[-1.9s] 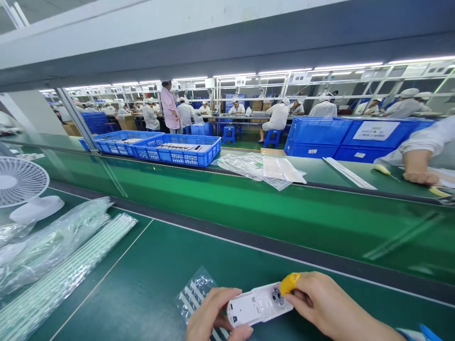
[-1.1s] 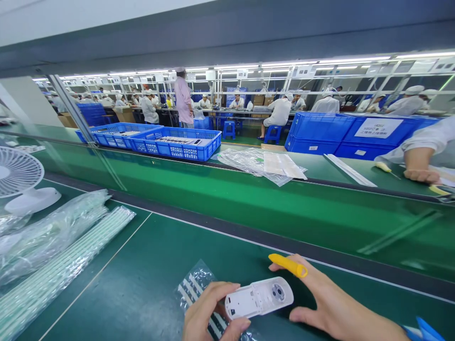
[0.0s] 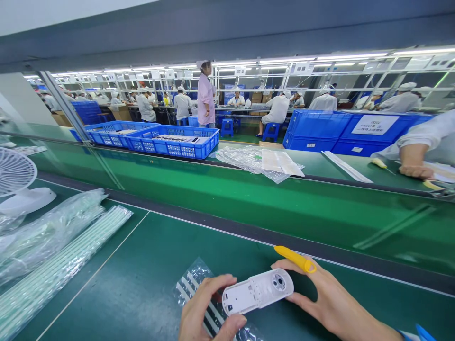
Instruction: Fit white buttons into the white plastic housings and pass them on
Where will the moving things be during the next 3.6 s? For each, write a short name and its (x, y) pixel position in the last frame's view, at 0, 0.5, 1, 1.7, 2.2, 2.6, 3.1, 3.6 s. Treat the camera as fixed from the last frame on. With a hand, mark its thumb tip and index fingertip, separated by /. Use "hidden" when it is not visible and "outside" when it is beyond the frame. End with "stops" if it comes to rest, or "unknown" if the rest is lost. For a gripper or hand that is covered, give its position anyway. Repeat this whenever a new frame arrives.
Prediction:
white plastic housing: (257, 292) (259, 316) (245, 247) (274, 213) stops
clear sheet of round pieces with white strips: (200, 294) (200, 294) (214, 307) (221, 297) (215, 295) (212, 295) (219, 281) (219, 284)
left hand: (237, 306)/(230, 275) (203, 271)/(205, 266) (185, 277)/(186, 272) (196, 264)/(194, 265) (196, 259)/(194, 262) (192, 256)/(191, 258) (217, 273)/(215, 274) (216, 272)/(217, 273)
right hand: (285, 289)/(275, 267) (308, 309)/(297, 264) (273, 252)/(266, 238) (248, 239)/(243, 239) (231, 273)/(229, 284) (231, 282)/(236, 292) (237, 266)/(245, 271) (236, 268)/(243, 270)

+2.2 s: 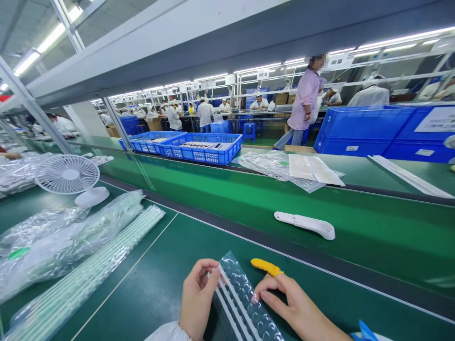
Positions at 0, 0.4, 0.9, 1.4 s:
clear sheet of round pieces with white strips: (242, 303) (239, 302) (245, 290) (247, 292)
left hand: (221, 263)/(219, 266) (218, 259)/(216, 262) (243, 282)/(241, 282) (242, 280)/(242, 281)
right hand: (257, 284)/(255, 295) (257, 294)/(263, 306) (264, 278)/(273, 286) (264, 280)/(271, 284)

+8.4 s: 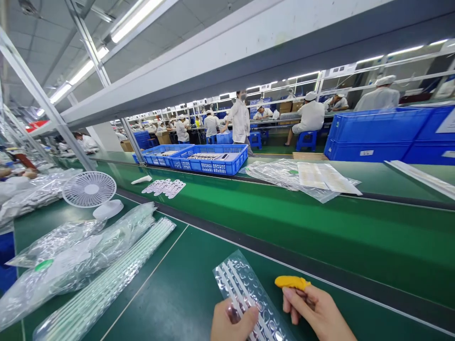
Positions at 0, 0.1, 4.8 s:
clear sheet of round pieces with white strips: (247, 299) (250, 303) (276, 333)
right hand: (279, 284)/(283, 307) (280, 286)/(281, 300) (279, 280)/(276, 290)

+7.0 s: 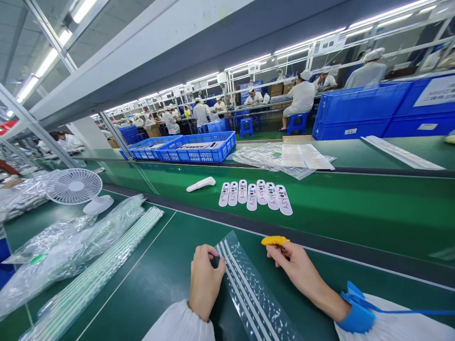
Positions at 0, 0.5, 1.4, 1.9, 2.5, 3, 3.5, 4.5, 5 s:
white plastic housing: (201, 184) (201, 184) (201, 184) (201, 184) (201, 184) (201, 184) (265, 192) (259, 272) (272, 286)
clear sheet of round pieces with white strips: (252, 291) (245, 288) (243, 290) (244, 294) (246, 298) (250, 287) (246, 292) (235, 302) (235, 302)
left hand: (221, 255)/(217, 254) (230, 258)/(229, 267) (247, 277)/(243, 279) (250, 280)/(244, 283) (255, 288)/(247, 288) (248, 274)/(242, 281) unknown
right hand: (268, 244)/(267, 254) (259, 272)/(254, 280) (260, 280)/(257, 287) (258, 277)/(260, 295) (262, 284)/(263, 296) (273, 230)/(270, 236) (271, 196)/(272, 193) (295, 263)/(300, 280) (303, 274)/(317, 296)

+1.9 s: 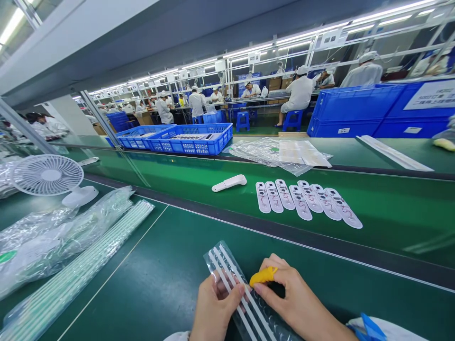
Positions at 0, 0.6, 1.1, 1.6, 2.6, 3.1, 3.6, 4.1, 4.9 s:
white plastic housing: (230, 183) (230, 183) (230, 183) (264, 189) (263, 277) (278, 297) (279, 298) (281, 302) (279, 294)
clear sheet of round pieces with white strips: (240, 295) (242, 299) (246, 288) (241, 294) (230, 304) stops
right hand: (254, 277)/(255, 295) (258, 283)/(259, 296) (270, 227)/(266, 234) (268, 192)/(268, 189) (294, 264)/(297, 280) (299, 273)/(313, 295) (318, 282)/(326, 303) (319, 279)/(325, 302) (307, 285)/(299, 261)

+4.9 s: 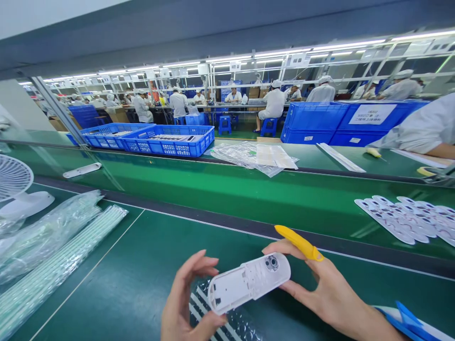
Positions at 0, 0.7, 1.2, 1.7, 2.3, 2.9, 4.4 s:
white plastic housing: (250, 282) (243, 242) (256, 200) (350, 219) stops
clear sheet of round pieces with white strips: (215, 317) (215, 317) (218, 310) (223, 306) (228, 293) (227, 284) (218, 283)
left hand: (215, 299)/(206, 255) (204, 267)/(207, 263) (198, 274)/(202, 276) (202, 268)/(205, 271) (197, 254)/(195, 250) (238, 290)/(239, 292) (228, 276)/(228, 281)
right hand: (276, 274)/(270, 253) (267, 244)/(262, 229) (265, 203)/(266, 196) (237, 265)/(235, 279) (236, 269)/(243, 277) (239, 259)/(240, 272) (238, 266)/(244, 278)

